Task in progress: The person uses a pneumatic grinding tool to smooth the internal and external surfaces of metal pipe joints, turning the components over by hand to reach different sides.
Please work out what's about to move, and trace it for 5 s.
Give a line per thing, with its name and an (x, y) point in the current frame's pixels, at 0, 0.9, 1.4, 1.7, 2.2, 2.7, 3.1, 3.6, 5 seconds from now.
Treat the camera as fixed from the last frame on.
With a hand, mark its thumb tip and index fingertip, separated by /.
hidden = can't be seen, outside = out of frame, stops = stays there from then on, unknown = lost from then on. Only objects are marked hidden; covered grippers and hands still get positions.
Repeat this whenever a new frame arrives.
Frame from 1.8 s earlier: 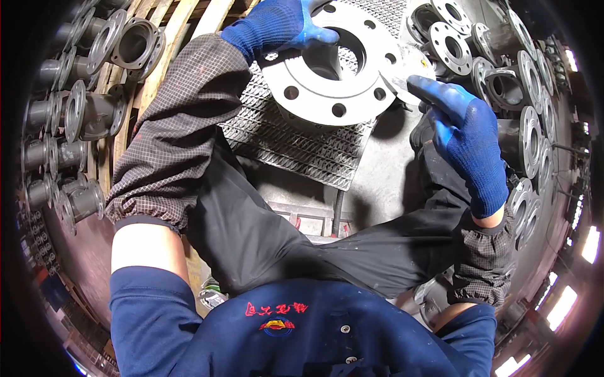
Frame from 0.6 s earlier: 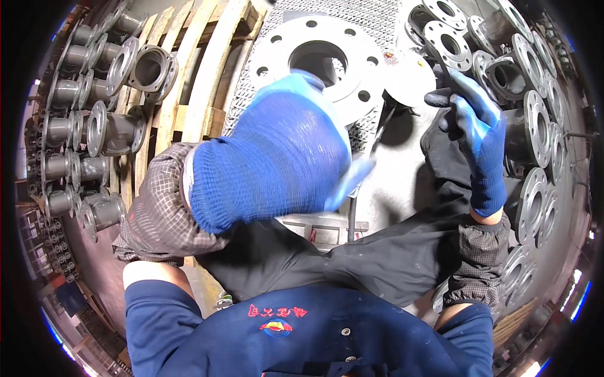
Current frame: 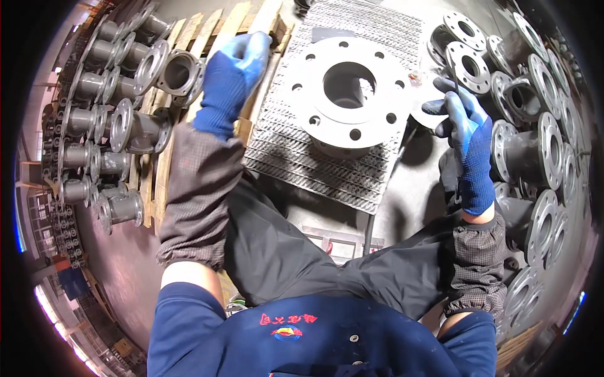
grey flanged metal pipe joint: (349, 96) (399, 149) (341, 152) (310, 143) (310, 126) (317, 150) (296, 144) (292, 150) (292, 132)
thin dark metal chisel: (456, 85) (471, 118) (425, 123) (371, 98) (358, 98) (425, 120) (372, 119) (366, 113) (372, 152)
left hand: (266, 40)/(268, 46) (417, 155)/(410, 129) (290, 114)/(295, 88) (261, 94)/(277, 93) (322, 144)/(303, 88) (282, 173)/(259, 112) (243, 147)/(240, 120) (223, 136)/(240, 123) (247, 125)/(249, 107)
right hand: (451, 93)/(439, 83) (458, 142)/(455, 126) (406, 139)/(404, 120) (359, 125)/(349, 101) (344, 97)/(332, 93) (417, 112)/(404, 111) (363, 127)/(358, 120) (358, 136)/(352, 123) (364, 148)/(356, 155)

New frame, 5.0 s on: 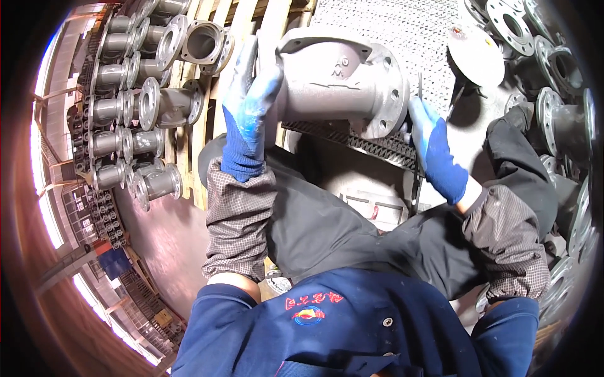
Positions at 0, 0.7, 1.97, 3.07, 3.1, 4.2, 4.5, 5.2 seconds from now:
grey flanged metal pipe joint: (330, 87) (326, 71) (323, 69) (322, 69) (322, 69) (307, 82) (306, 101) (330, 99)
thin dark metal chisel: (419, 108) (436, 81) (363, 51) (370, 53) (370, 53) (398, 79) (395, 79) (436, 95)
left hand: (278, 82)/(279, 62) (293, 63)/(254, 32) (299, 58)/(263, 33) (294, 66)/(260, 35) (294, 66)/(260, 34) (239, 101)/(240, 85) (236, 100)/(240, 84) (269, 96)/(281, 67)
right hand: (411, 104)/(402, 112) (428, 62)/(419, 60) (381, 71)/(364, 48) (379, 66)/(365, 47) (378, 66)/(365, 47) (385, 77)/(381, 67) (381, 80)/(370, 86) (390, 43)/(386, 41)

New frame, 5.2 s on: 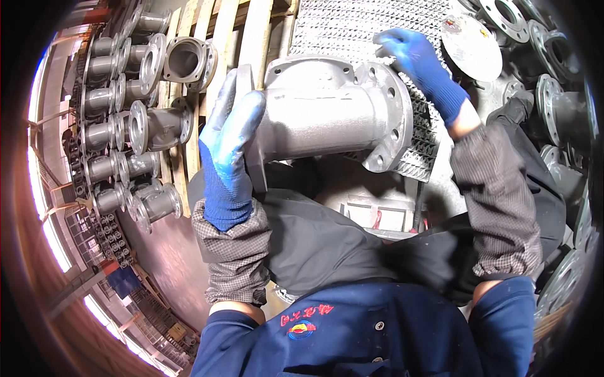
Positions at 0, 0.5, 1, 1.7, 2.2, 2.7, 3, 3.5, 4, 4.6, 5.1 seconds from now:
grey flanged metal pipe joint: (321, 118) (333, 111) (349, 113) (348, 114) (351, 119) (342, 124) (336, 126) (337, 116) (338, 110) (333, 107) (338, 110)
thin dark metal chisel: (433, 92) (448, 96) (461, 93) (455, 101) (495, 153) (328, 160) (319, 165) (468, 91) (448, 72) (441, 56) (432, 36)
pneumatic grinder with hose: hidden hidden (451, 126) (446, 123) (479, 134) (313, 160) (295, 172) (457, 90) (437, 77) (421, 59) (413, 45)
left hand: (256, 121)/(264, 90) (265, 103)/(249, 71) (295, 94)/(294, 60) (284, 79)/(267, 44) (286, 100)/(312, 70) (284, 111)/(285, 72) (278, 116)/(273, 72) (288, 100)/(264, 61) (278, 109)/(262, 60) (276, 114)/(263, 61) (288, 120)/(281, 62)
right hand: (381, 44)/(377, 42) (441, 101)/(443, 115) (455, 100)/(450, 100) (449, 107)/(444, 107) (473, 142)/(467, 129) (303, 187)/(315, 171) (290, 185)/(291, 199) (467, 106)/(446, 77) (450, 83)/(438, 78) (441, 66)/(411, 52) (428, 44)/(412, 40)

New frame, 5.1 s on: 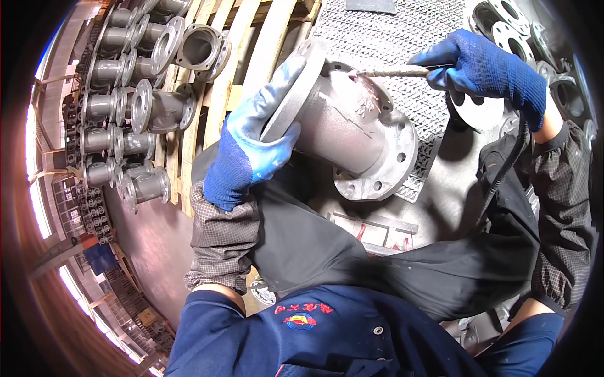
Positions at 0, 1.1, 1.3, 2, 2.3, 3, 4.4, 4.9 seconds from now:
grey flanged metal pipe joint: (340, 123) (341, 124) (340, 125) (341, 125) (336, 125) (322, 119) (329, 123) (345, 125)
thin dark metal chisel: (439, 66) (451, 61) (451, 60) (456, 65) (486, 82) (372, 105) (377, 115) (428, 111)
pneumatic grinder with hose: (420, 72) (432, 68) (432, 68) (440, 69) (462, 83) (356, 105) (362, 115) (406, 103)
left hand: (291, 124)/(295, 69) (293, 126)/(300, 73) (294, 124)/(300, 71) (295, 124)/(300, 72) (293, 120)/(283, 68) (292, 113)/(267, 68) (311, 116)/(282, 70) (316, 116)/(292, 69)
right hand: (434, 73)/(419, 67) (456, 66)/(434, 63) (455, 67)/(439, 69) (453, 69)/(440, 67) (472, 98)/(458, 96) (363, 122)/(350, 108) (368, 132)/(366, 105) (413, 118)/(409, 99)

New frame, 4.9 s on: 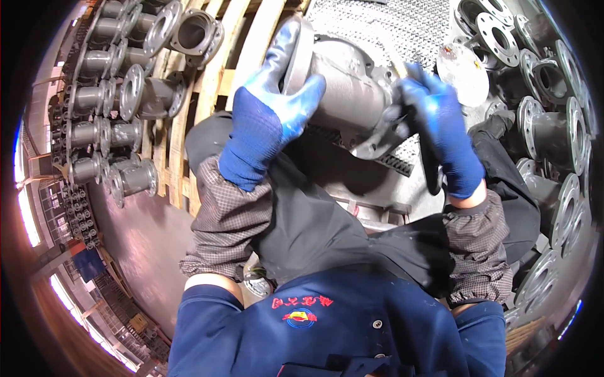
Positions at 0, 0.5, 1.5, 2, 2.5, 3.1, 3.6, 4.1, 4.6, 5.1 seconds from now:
grey flanged metal pipe joint: (347, 90) (342, 98) (320, 112) (352, 94) (343, 101) (345, 100) (358, 68) (344, 86) (344, 98) (318, 91)
thin dark metal chisel: (422, 80) (420, 86) (417, 96) (447, 86) (373, 137) (477, 128) (441, 102) (436, 99) (450, 82) (431, 76)
pneumatic grinder with hose: (401, 74) (409, 154) (399, 102) (427, 89) (339, 137) (443, 116) (426, 97) (417, 100) (426, 86) (408, 75)
left hand: (322, 80)/(297, 40) (293, 80)/(299, 47) (256, 75)/(257, 50) (323, 108)/(300, 41) (300, 133)/(274, 61) (311, 108)/(280, 40) (302, 52)/(314, 24) (274, 48)/(283, 44) (302, 68)/(304, 37) (246, 49)/(260, 45)
right hand: (410, 84)/(403, 72) (409, 131)/(399, 122) (403, 92)/(391, 94) (427, 82)/(424, 73) (350, 151)/(333, 132) (453, 138)/(430, 124) (426, 98)/(420, 93) (413, 102)/(407, 94) (419, 88)/(418, 74) (401, 92)/(400, 72)

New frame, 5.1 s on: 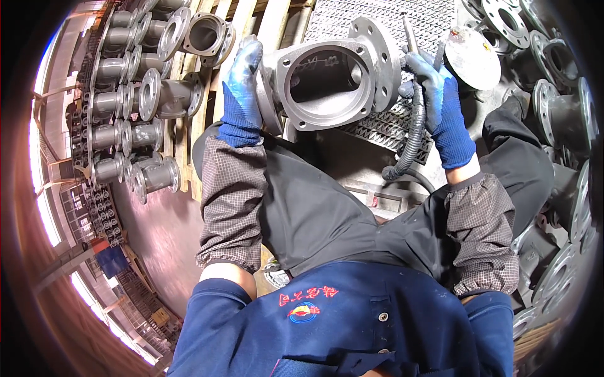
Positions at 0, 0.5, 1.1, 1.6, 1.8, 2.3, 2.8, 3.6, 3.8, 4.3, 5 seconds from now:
grey flanged metal pipe joint: (326, 80) (335, 77) (337, 76) (339, 76) (338, 76) (346, 72) (339, 74) (341, 73) (332, 74) (333, 74) (319, 77)
thin dark metal chisel: (438, 58) (435, 141) (432, 114) (433, 111) (429, 115) (356, 142) (333, 131) (341, 113) (340, 127) (330, 117) (403, 104)
pneumatic grinder with hose: (414, 58) (408, 125) (404, 107) (405, 101) (402, 104) (327, 138) (307, 134) (312, 125) (313, 135) (309, 125) (392, 101)
left hand: (252, 45)/(267, 40) (256, 42)/(273, 40) (260, 40)/(278, 40) (260, 43)/(273, 38) (262, 41)/(275, 38) (269, 33)/(282, 32) (268, 40)/(282, 42) (258, 47)/(271, 43) (252, 49)/(265, 46) (255, 48)/(267, 52) (244, 53)/(266, 48)
right hand: (409, 76)/(407, 56) (414, 134)/(407, 118) (407, 116)/(400, 102) (409, 114)/(400, 100) (408, 118)/(400, 104) (333, 157)/(327, 136) (309, 148)/(303, 137) (315, 137)/(306, 136) (323, 150)/(312, 144) (318, 144)/(310, 125) (395, 114)/(390, 101)

